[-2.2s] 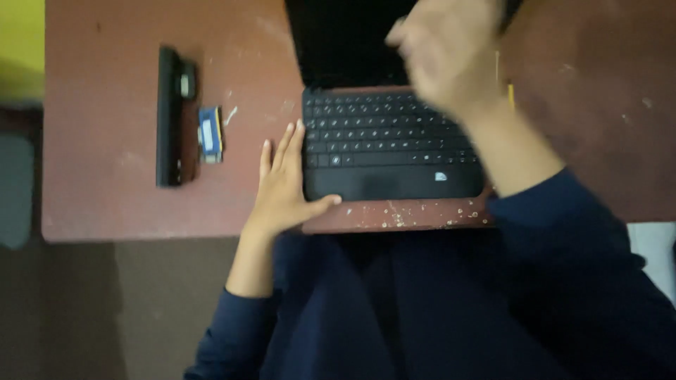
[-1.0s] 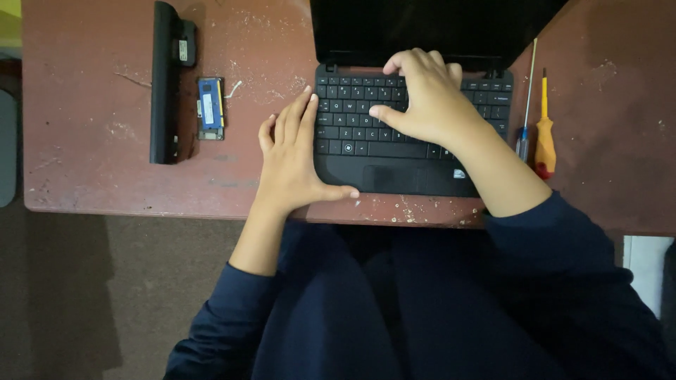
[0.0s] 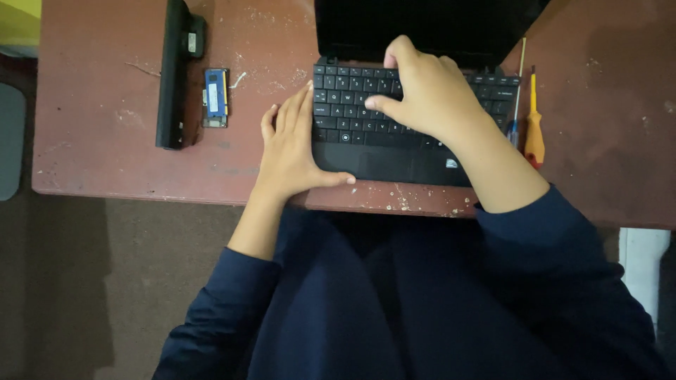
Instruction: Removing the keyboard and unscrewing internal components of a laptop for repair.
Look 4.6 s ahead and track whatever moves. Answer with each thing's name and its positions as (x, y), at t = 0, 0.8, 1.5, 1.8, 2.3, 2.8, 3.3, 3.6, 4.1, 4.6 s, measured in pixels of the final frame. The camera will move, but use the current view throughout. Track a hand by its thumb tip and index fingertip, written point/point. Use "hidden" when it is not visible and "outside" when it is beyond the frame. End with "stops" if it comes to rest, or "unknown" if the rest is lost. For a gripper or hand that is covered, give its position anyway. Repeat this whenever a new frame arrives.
black laptop keyboard with silver underside: (412, 109) (413, 105) (434, 86) (433, 91) (432, 88) (429, 88) (426, 84) (427, 85) (427, 59) (454, 102)
left hand: (357, 183)/(311, 87) (340, 138)/(340, 114) (348, 99)/(339, 83) (344, 105)/(342, 82) (343, 100)/(342, 81) (343, 101)/(342, 81) (337, 97)/(337, 80) (336, 95)/(337, 79) (334, 48)/(332, 56) (334, 60)/(334, 84)
right hand: (370, 104)/(391, 68) (382, 92)/(376, 66) (457, 159)/(473, 143) (460, 152)/(470, 148) (466, 154)/(471, 148) (460, 155)/(472, 128) (454, 172)/(503, 126) (456, 175)/(512, 133) (466, 171)/(520, 132) (564, 187)/(589, 125)

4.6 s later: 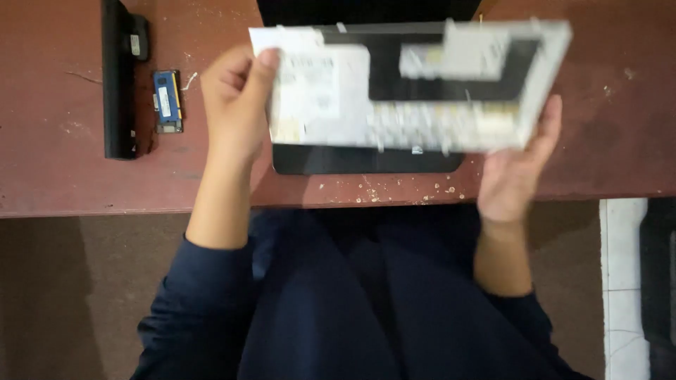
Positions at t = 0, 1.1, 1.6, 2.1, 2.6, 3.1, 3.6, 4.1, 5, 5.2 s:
black laptop keyboard with silver underside: (407, 87) (638, 83) (615, 78) (593, 76) stops
small black laptop: (368, 156) (368, 156) (368, 156) (364, 83) (376, 95) (378, 102) (378, 101) (371, 105) stops
yellow screwdriver with red cap: (496, 98) (496, 98) (496, 98) (496, 98) (498, 95) (501, 94) (500, 92) (501, 93) (531, 92) (531, 93)
left hand: (273, 51)/(279, 77) (332, 174)/(290, 75) (326, 179)/(291, 67) (334, 168)/(314, 97) (336, 174)/(320, 108) (301, 93)/(273, 50) (288, 62)/(285, 50) (397, 177)/(378, 70) (333, 136)/(313, 86) (353, 129)/(347, 110)
right hand: (523, 165)/(548, 100) (668, 157)/(654, 155) (632, 153)/(651, 148) (564, 161)/(607, 129) (479, 145)/(495, 108) (504, 126)/(509, 107) (507, 125)/(510, 106) (513, 124)/(515, 107) (543, 121)/(564, 115) (539, 125)/(565, 118)

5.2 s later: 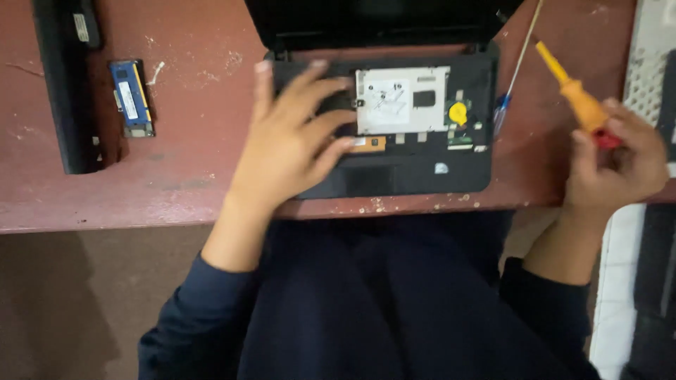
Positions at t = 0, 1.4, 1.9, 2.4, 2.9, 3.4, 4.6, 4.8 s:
yellow screwdriver with red cap: (571, 90) hidden hidden (632, 111) (541, 70) (534, 72) (487, 79) (465, 96)
left hand: (357, 141)/(351, 117) (303, 134)/(270, 66) (299, 141)/(275, 75) (302, 140)/(278, 77) (302, 135)/(279, 79) (302, 136)/(279, 79) (305, 141)/(280, 82) (304, 142)/(280, 83)

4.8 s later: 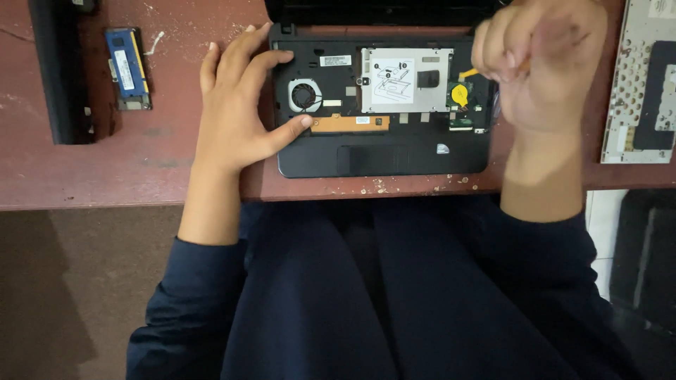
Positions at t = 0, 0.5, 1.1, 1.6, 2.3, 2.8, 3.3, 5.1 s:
yellow screwdriver with red cap: (475, 72) (519, 47) (513, 35) (510, 44) (504, 38) (513, 42) (508, 53) (508, 49)
right hand: (538, 45)/(523, 63) outside (587, 2)/outside outside (594, 1)/outside (570, 2)/outside (551, 23)/outside (533, 27)/outside

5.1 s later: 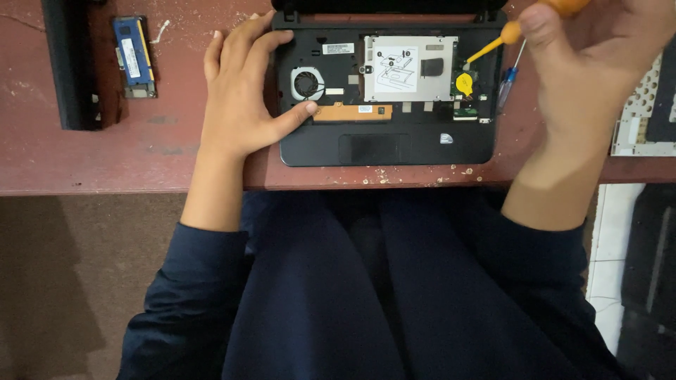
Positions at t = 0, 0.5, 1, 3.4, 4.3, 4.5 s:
yellow screwdriver with red cap: (513, 32) (515, 29) (514, 30) (537, 25) (531, 26) (518, 28)
left hand: (317, 106)/(289, 38) (317, 104)/(288, 39) (317, 104)/(288, 38) (329, 134)/(281, 23) stops
right hand: (539, 8)/outside (559, 9)/outside (574, 3)/outside outside outside outside

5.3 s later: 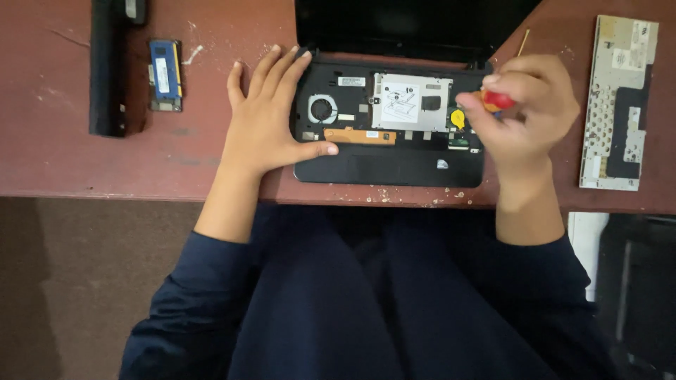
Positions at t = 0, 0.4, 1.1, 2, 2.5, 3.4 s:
yellow screwdriver with red cap: (486, 99) (504, 74) (509, 71) (504, 68) (506, 79) (508, 79)
right hand: (462, 93)/(492, 84) (508, 68)/(559, 19) (545, 59)/(547, 39) (537, 50)/(547, 28) (534, 57)/(556, 43) (539, 66)/(555, 47)

